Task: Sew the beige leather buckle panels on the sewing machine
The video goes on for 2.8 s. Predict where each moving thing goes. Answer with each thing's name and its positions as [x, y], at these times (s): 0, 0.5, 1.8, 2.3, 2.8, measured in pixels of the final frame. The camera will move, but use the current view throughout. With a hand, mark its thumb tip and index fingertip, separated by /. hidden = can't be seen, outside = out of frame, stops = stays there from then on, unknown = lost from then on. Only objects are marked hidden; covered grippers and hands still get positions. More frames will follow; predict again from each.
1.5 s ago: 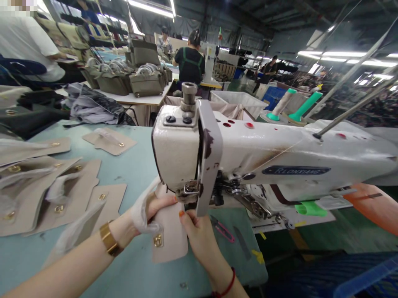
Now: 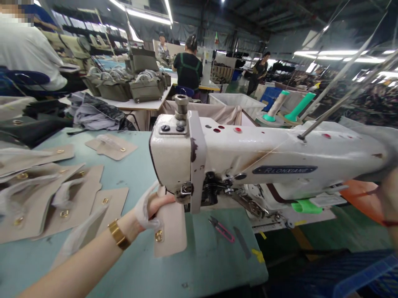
beige leather panel with wrapped handle: [167, 219] [176, 219] [175, 218] [172, 217] [160, 208]
left hand: [179, 195]/[185, 192] [180, 203]/[173, 193] [183, 201]/[179, 193] [181, 194]/[180, 186] unknown

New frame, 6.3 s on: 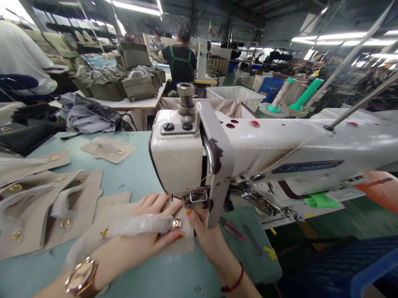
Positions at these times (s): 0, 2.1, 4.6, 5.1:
beige leather panel with wrapped handle: [140, 232] [147, 212] [154, 259] [157, 256]
left hand: [182, 229]/[183, 208] [176, 206]/[174, 206] [177, 210]/[177, 203] unknown
right hand: [189, 210]/[189, 229] [189, 202]/[182, 219] [189, 210]/[184, 229] [183, 213]/[186, 230]

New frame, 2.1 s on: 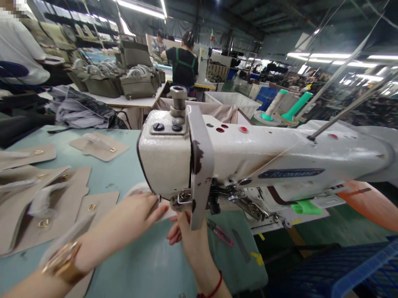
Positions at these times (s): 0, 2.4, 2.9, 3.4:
beige leather panel with wrapped handle: [134, 214] [136, 264] [140, 260] [171, 267]
right hand: [178, 204]/[169, 221] [177, 212]/[171, 232] [172, 215]/[173, 233] [178, 218]/[186, 232]

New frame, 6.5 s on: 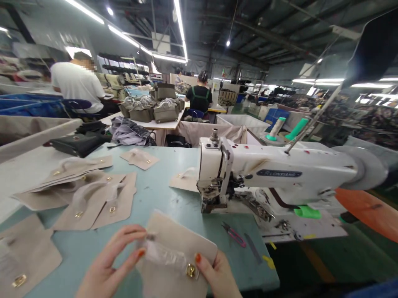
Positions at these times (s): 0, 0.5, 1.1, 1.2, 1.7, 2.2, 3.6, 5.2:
beige leather panel with wrapped handle: [187, 180] [187, 180] [187, 180] [187, 180] [187, 180] [187, 180] [187, 180] [160, 171]
beige leather panel with wrapped handle: [174, 258] [172, 224] [181, 198] [180, 199] [182, 193] [179, 192] [171, 205] [178, 221]
left hand: [138, 251]/[138, 243] [171, 222]/[169, 220] [188, 188]/[186, 186] [188, 189]/[185, 185] [189, 202]/[187, 214] [189, 200]/[186, 210] [193, 214]/[190, 233] [159, 181]/[157, 182]
right hand: [197, 255]/[188, 251] [200, 238]/[193, 250] [204, 205]/[199, 221] [204, 205]/[199, 220] [202, 206]/[196, 218] [203, 203]/[194, 218] [200, 205]/[197, 223] unknown

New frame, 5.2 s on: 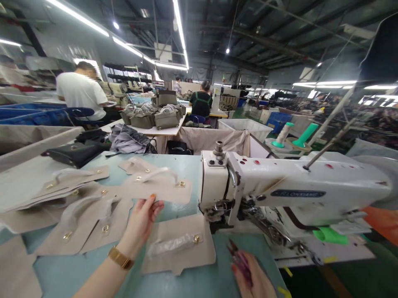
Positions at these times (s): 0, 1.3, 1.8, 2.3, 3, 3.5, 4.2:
beige leather panel with wrapped handle: [178, 245] [178, 242] [168, 252] [158, 245] [166, 236] [165, 234] [165, 232]
left hand: [157, 197]/[154, 198] [178, 283]/[184, 254] [186, 230]/[189, 233] [195, 241]/[200, 229] [195, 235]/[200, 220] [194, 233]/[198, 222] [195, 229]/[197, 219]

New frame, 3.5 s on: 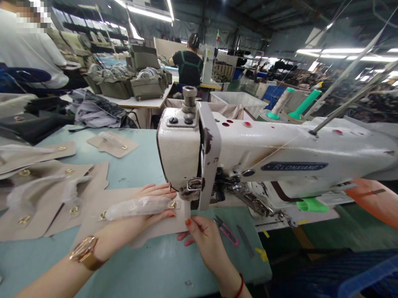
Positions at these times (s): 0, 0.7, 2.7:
beige leather panel with wrapped handle: [140, 214] [139, 212] [139, 199]
left hand: [172, 211]/[178, 199] [173, 208]/[177, 197] [165, 210]/[164, 208]
right hand: [188, 218]/[179, 228] [187, 216]/[178, 229] [186, 199]/[181, 216]

